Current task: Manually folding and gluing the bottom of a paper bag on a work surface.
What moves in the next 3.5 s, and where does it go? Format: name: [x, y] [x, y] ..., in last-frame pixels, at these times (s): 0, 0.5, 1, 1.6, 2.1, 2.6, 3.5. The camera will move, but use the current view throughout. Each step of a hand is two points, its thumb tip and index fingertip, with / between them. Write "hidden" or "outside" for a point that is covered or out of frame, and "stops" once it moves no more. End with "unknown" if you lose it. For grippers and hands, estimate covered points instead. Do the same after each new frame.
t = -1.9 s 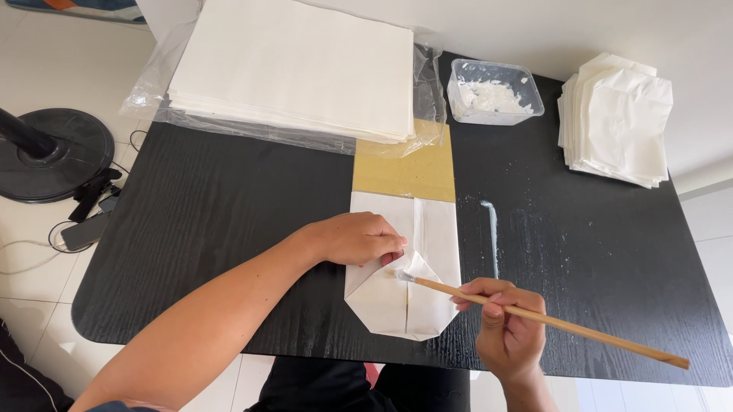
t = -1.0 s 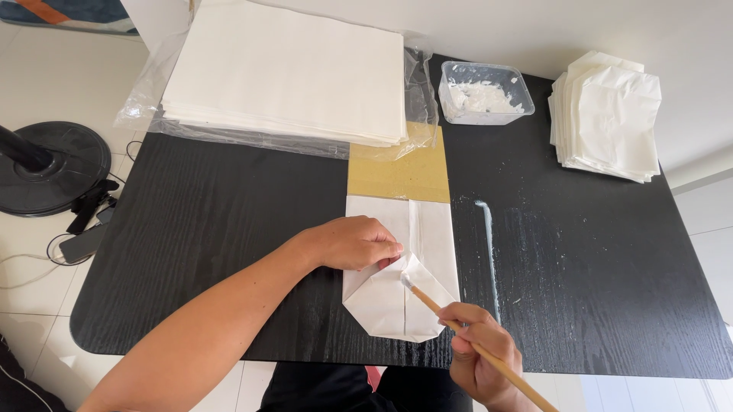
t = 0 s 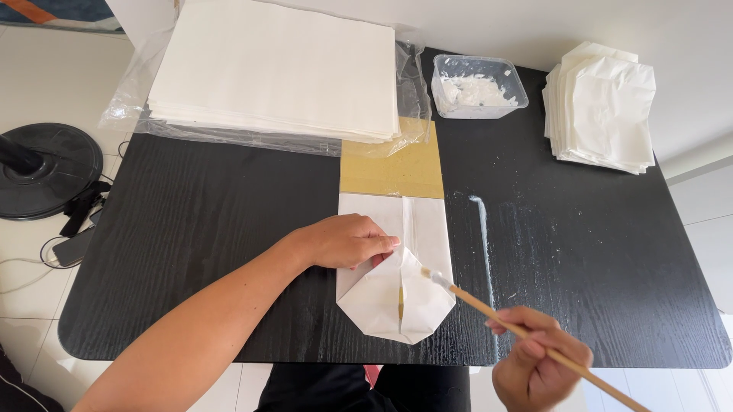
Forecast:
wooden glue brush: [538, 344] [546, 337] [559, 304] [573, 290] [568, 296] [562, 302] [551, 301]
left hand: [393, 244]/[371, 270] [401, 234]/[379, 269] [400, 232]/[378, 267] [402, 230]/[381, 271] [396, 223]/[383, 272] [394, 218]/[383, 272] [393, 217]/[380, 271]
right hand: [527, 336]/[540, 330] [504, 315]/[516, 312] [499, 284]/[516, 282] [508, 276]/[525, 273] [504, 290]/[523, 277] [494, 297]/[513, 285] [483, 295]/[500, 284]

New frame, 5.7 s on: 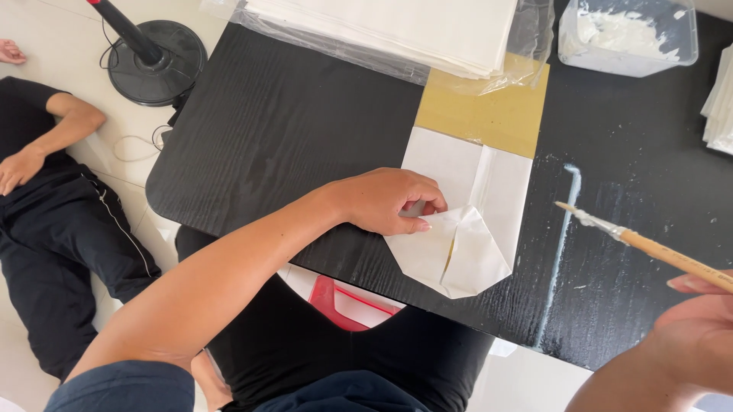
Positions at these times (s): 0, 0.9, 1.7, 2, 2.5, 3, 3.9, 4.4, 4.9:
wooden glue brush: [701, 271] [679, 288] [677, 278] [671, 260] [696, 265] [702, 256] [655, 265] [651, 268] [637, 269]
left hand: [420, 227]/[433, 219] [419, 226]/[434, 219] [428, 218]/[438, 210] [428, 217]/[440, 211] [432, 223]/[444, 207] [428, 228]/[447, 208] [418, 228]/[441, 213] stops
right hand: outside/[711, 294] outside/[696, 304] [624, 270]/[645, 251] [619, 249]/[649, 236] [632, 250]/[666, 242] [624, 239]/[648, 236] [610, 255]/[648, 243] [598, 262]/[634, 243] [582, 260]/[618, 247]

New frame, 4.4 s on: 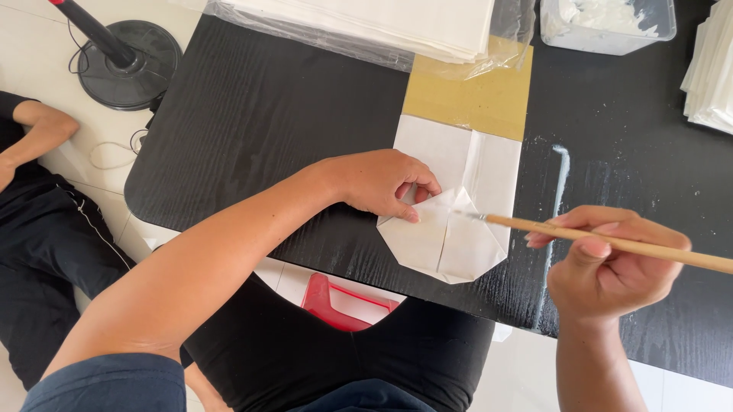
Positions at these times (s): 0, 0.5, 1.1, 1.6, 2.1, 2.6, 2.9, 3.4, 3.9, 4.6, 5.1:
wooden glue brush: [632, 246] [619, 247] [633, 248] [647, 237] [633, 241] [625, 242] [618, 232] [619, 212] [687, 213] [675, 211] [676, 218]
left hand: [406, 220]/[428, 203] [406, 221]/[425, 207] [413, 224]/[429, 211] [418, 221]/[435, 206] [419, 221]/[428, 206] [422, 223]/[455, 155] [426, 222]/[439, 163] [427, 227]/[417, 196] [427, 224]/[423, 200] stops
right hand: [583, 243]/[615, 223] [568, 242]/[600, 227] [566, 238]/[602, 225] [587, 229]/[622, 217] [570, 231]/[603, 218] [560, 234]/[585, 220] [547, 226]/[575, 212] [543, 211]/[553, 204] [608, 209]/[611, 208] [595, 211]/[618, 202] [594, 215]/[615, 208]

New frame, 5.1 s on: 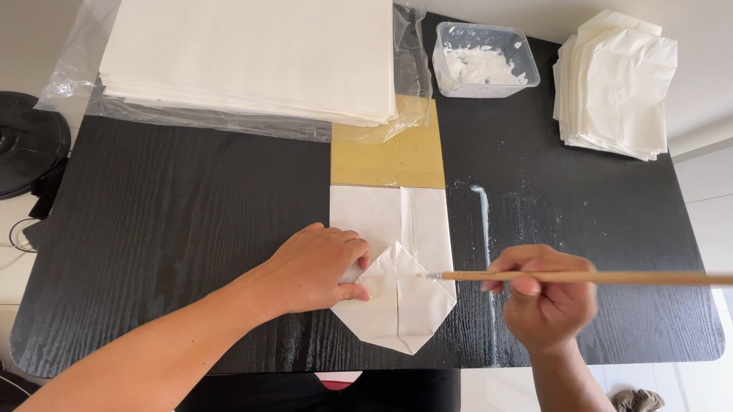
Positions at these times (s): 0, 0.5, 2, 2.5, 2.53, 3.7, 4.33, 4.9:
wooden glue brush: [578, 277] [566, 264] [547, 239] [569, 259] [568, 260] [543, 291] [542, 278] [573, 87]
left hand: [365, 299]/[355, 273] [365, 299]/[356, 273] [365, 297]/[360, 269] [363, 296]/[356, 276] [363, 296]/[356, 276] [367, 298]/[352, 277] [364, 300]/[356, 248] [361, 296]/[360, 236]
right hand: [514, 281]/[529, 266] [506, 264]/[522, 253] [498, 248]/[502, 238] [519, 270]/[518, 252] [520, 274]/[520, 255] [481, 294]/[498, 273] [478, 282]/[491, 263] [542, 74]/[557, 78]

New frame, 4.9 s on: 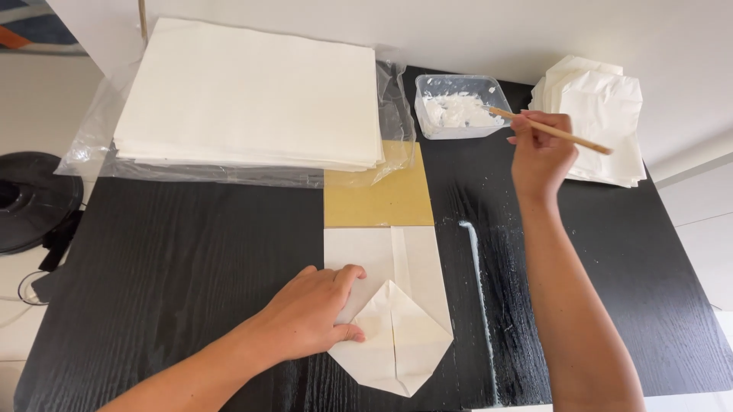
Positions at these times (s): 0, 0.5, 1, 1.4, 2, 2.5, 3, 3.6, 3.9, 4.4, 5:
wooden glue brush: [545, 128] [508, 145] [509, 154] [509, 154] [509, 154] [509, 154] [509, 154] [509, 154] [509, 154] [532, 127] [530, 127]
partly folded white paper bag: [385, 304] [384, 303] [381, 304] [382, 305] [382, 305] [379, 306] [377, 307] [375, 300] [374, 302] [371, 310] [364, 304]
left hand: [360, 339]/[357, 278] [358, 334]/[355, 288] [360, 341]/[357, 303] [359, 342]/[356, 314] [358, 341]/[373, 323] [352, 359]/[379, 349] [380, 384]/[365, 363] [380, 339]/[367, 338] [377, 345]/[366, 346] [375, 353]/[371, 351] [365, 386]/[357, 357]
right hand: [517, 117]/[530, 120] [488, 156]/[520, 140] [422, 337]/[420, 296] [416, 341]/[410, 310] [418, 340]/[409, 330] [434, 358]/[392, 352] [399, 373]/[402, 329] [600, 189]/[593, 175] [544, 177]/[547, 128] [511, 135]/[507, 121] [504, 122]/[495, 122]

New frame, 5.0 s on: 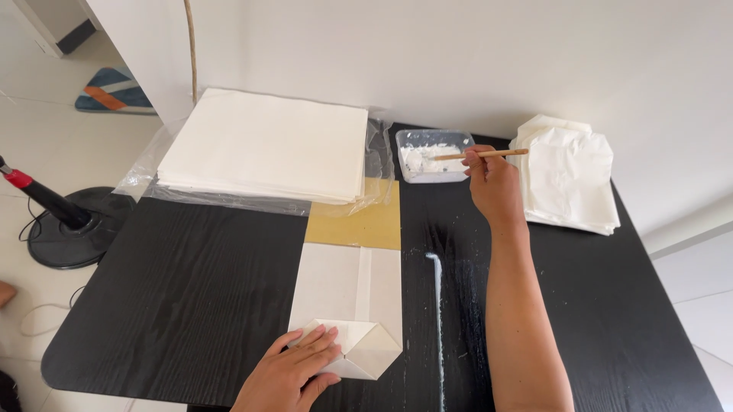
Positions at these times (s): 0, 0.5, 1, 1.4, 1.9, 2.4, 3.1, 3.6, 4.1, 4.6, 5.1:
wooden glue brush: [479, 154] [513, 146] [493, 156] [440, 328] [434, 346] [448, 371] [459, 381] [477, 384] [454, 365] [465, 384] [459, 383]
left hand: [339, 380]/[337, 356] [332, 385]/[328, 359] [334, 387]/[313, 383] [351, 390]/[332, 329] [343, 392]/[338, 324] stops
right hand: [472, 154]/[467, 154] [519, 139]/[504, 144] [549, 140]/[517, 149] [457, 333]/[449, 326] [435, 359]/[428, 353] [449, 381]/[441, 376] [458, 395]/[449, 388] [511, 398]/[490, 375] [451, 372]/[441, 367] [482, 390]/[461, 389] [457, 390]/[446, 383]

